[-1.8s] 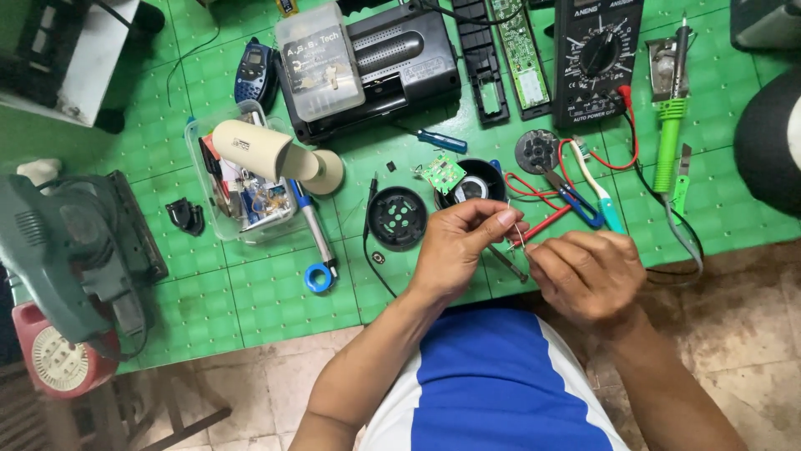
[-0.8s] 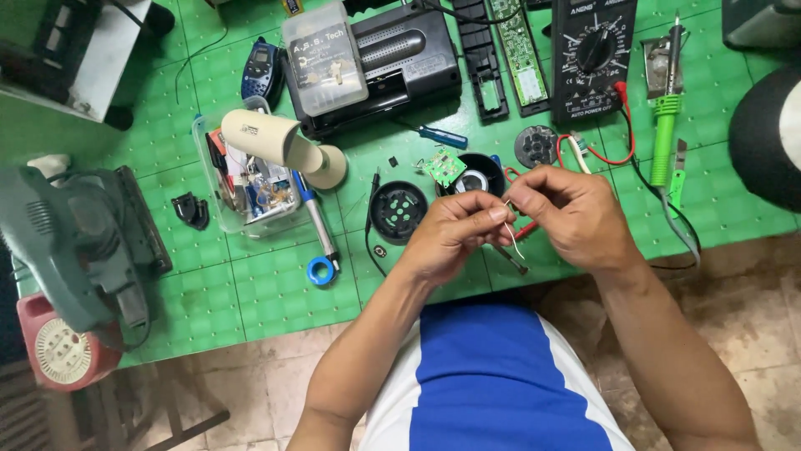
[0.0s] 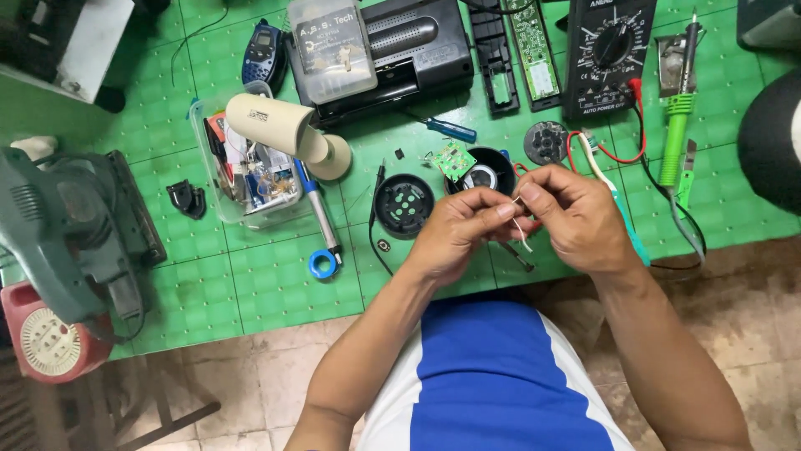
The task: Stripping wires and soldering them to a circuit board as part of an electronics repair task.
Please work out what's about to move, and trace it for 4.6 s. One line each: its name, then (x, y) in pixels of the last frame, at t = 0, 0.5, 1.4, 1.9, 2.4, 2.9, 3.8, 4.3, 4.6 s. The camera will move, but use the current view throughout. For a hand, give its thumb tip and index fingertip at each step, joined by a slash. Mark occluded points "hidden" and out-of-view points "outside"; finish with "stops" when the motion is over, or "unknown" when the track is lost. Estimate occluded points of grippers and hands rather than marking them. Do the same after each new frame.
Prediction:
short white wire: (518, 225) (486, 249) (478, 245) (477, 244) (471, 252) (454, 257) (424, 196) (415, 193) (414, 194)
green-handled soldering iron: (680, 108) (680, 108) (680, 108) (680, 108) (680, 108) (688, 100) (689, 187) (529, 223) (525, 223)
left hand: (512, 207)/(518, 205) (499, 231)/(501, 226) (488, 230)/(488, 229) (488, 228)/(489, 226) (484, 235)/(484, 232) (462, 240)/(462, 236) (421, 195)/(423, 201) (412, 191)/(417, 195) (411, 192)/(417, 195)
right hand: (527, 185)/(514, 196) (563, 149)/(565, 143) (610, 56)/(623, 47) (607, 60)/(621, 44) (611, 60)/(622, 44) (685, 107)/(716, 97) (699, 173)/(684, 184) (537, 232)/(538, 210) (532, 232)/(535, 213)

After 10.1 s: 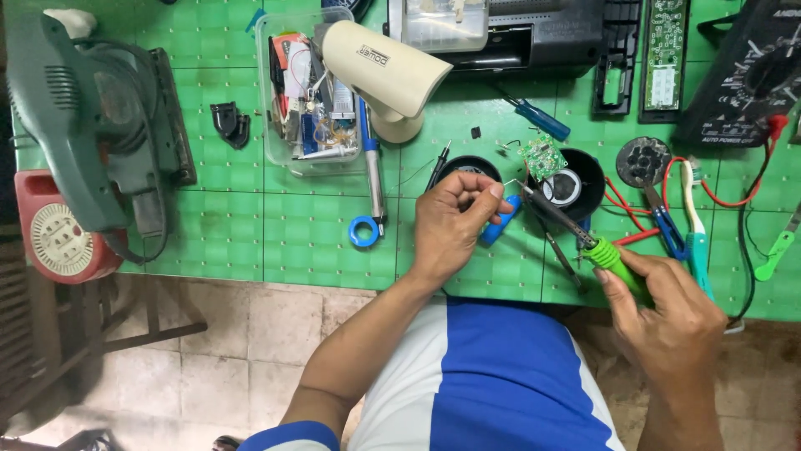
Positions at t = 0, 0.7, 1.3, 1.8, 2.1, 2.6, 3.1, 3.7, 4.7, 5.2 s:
short white wire: (503, 185) (504, 187) (495, 193) (560, 217) (570, 231) (558, 234) (549, 258) (474, 189) (480, 184) (479, 185)
green-handled soldering iron: (598, 251) (601, 252) (651, 251) (652, 240) (635, 239) (632, 242) (616, 259) (610, 258) (576, 264) (576, 263)
left hand: (501, 187)/(500, 191) (499, 188)/(498, 192) (493, 169)/(493, 173) (542, 195)/(544, 197) (552, 210)/(556, 209) (564, 257)/(566, 229) (562, 274)/(563, 263) (492, 194)/(491, 190) (497, 187)/(493, 181) (498, 188)/(495, 183)
right hand: (602, 266)/(622, 259) (603, 266)/(625, 257) (639, 273)/(646, 262) (602, 255)/(598, 245) (587, 249)/(591, 238) (587, 253)/(589, 249) (579, 273)/(580, 265) (611, 282)/(597, 280) (580, 282)/(590, 252) (581, 282)/(591, 252)

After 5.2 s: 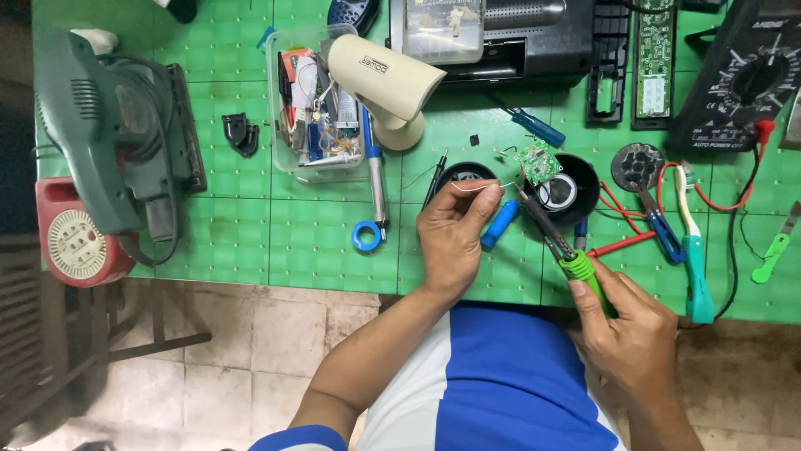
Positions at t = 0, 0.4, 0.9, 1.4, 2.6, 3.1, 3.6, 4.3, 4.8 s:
short white wire: (478, 188) (477, 189) (477, 188) (477, 188) (508, 258) (558, 267) (561, 254) (565, 259) (568, 262)
green-handled soldering iron: (574, 264) (575, 265) (574, 264) (574, 265) (649, 279) (626, 282) (648, 252) (654, 233) (694, 260)
red multimeter probe: (622, 243) (622, 243) (622, 243) (622, 243) (622, 243) (622, 243) (622, 243) (613, 228) (619, 228)
blue-handled tool with metal tip: (581, 232) (581, 232) (581, 232) (581, 232) (581, 232) (581, 232) (581, 232) (588, 210) (585, 215)
left hand: (496, 191)/(493, 186) (495, 189)/(493, 186) (494, 192)/(492, 188) (495, 192)/(491, 190) (518, 267)/(515, 271) (564, 279)/(562, 280) (557, 271)/(553, 270) (538, 277)/(526, 273) (538, 261)/(543, 265)
right hand: (580, 283)/(588, 254) (579, 282)/(588, 251) (580, 281)/(588, 253) (578, 282)/(586, 254) (648, 296)/(657, 273) (609, 296)/(622, 290) (620, 262)/(612, 262) (623, 246)/(616, 245) (659, 270)/(652, 270)

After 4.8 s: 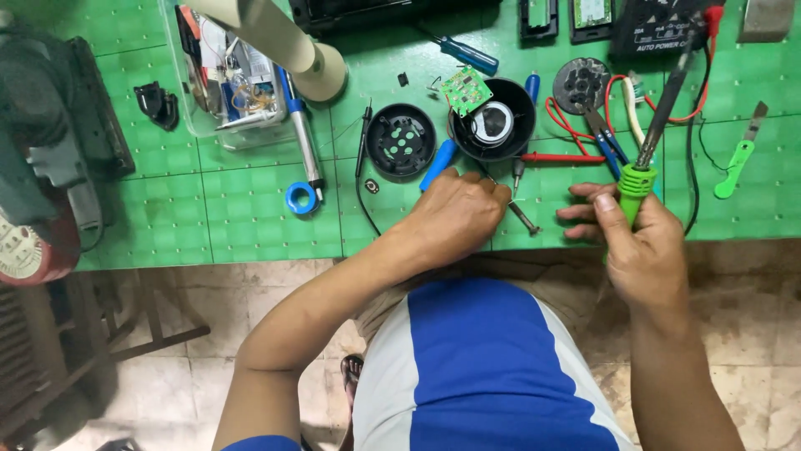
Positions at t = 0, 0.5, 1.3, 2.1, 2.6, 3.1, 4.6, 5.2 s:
short white wire: (513, 202) (514, 205) (511, 205) (514, 205) (514, 197) (505, 192) (526, 137) (526, 133)
green-handled soldering iron: (637, 179) (620, 185) (617, 188) (616, 191) (613, 203) (621, 192) (634, 194) (633, 194)
left hand: (483, 205)/(488, 208) (495, 212)/(487, 203) (491, 222)/(506, 206) (502, 206)/(497, 214) (502, 199)/(496, 206) (487, 204)/(485, 204) (497, 114)/(495, 131) (493, 114)/(499, 128)
right hand: (601, 196)/(597, 197) (589, 201)/(575, 199) (586, 202)/(571, 200) (586, 204)/(572, 206) (577, 219)/(569, 220) (583, 205)/(575, 209) (598, 205)/(585, 209) (595, 206)/(584, 210)

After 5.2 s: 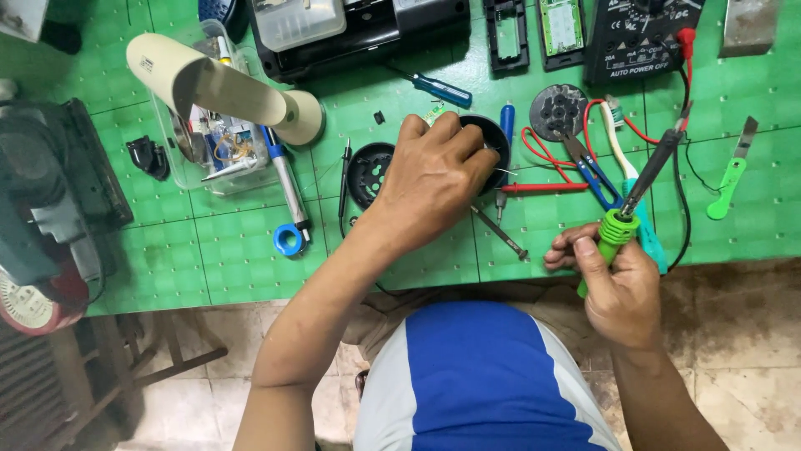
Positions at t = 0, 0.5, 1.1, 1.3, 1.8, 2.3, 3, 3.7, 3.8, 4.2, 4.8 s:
short white wire: (503, 170) (496, 170) (487, 169) stops
green-handled soldering iron: (619, 225) (643, 229) (674, 231) (655, 230) (632, 222) (615, 221) (622, 244) (618, 251) stops
blue spool of solder wire: (288, 239) (288, 239) (288, 239) hidden hidden hidden (307, 255) (334, 244) (342, 243) (352, 238) (354, 239)
left hand: (467, 155)/(473, 170) (520, 108)/(547, 83) (448, 107)/(459, 65) (319, 232)/(333, 213) (320, 193)/(308, 177) (291, 167)/(290, 170) (406, 211)/(408, 203) (465, 217)/(459, 216) (475, 213)/(469, 214) (484, 201)/(478, 208) (481, 198)/(477, 209)
right hand: (581, 239)/(571, 242) (603, 239)/(589, 244) (631, 240)/(624, 240) (613, 241)/(606, 247) (594, 233)/(591, 240) (589, 232)/(586, 218) (629, 265)/(639, 242) (629, 271)/(649, 256) (630, 272)/(650, 260) (636, 269)/(646, 254) (635, 266)/(641, 251)

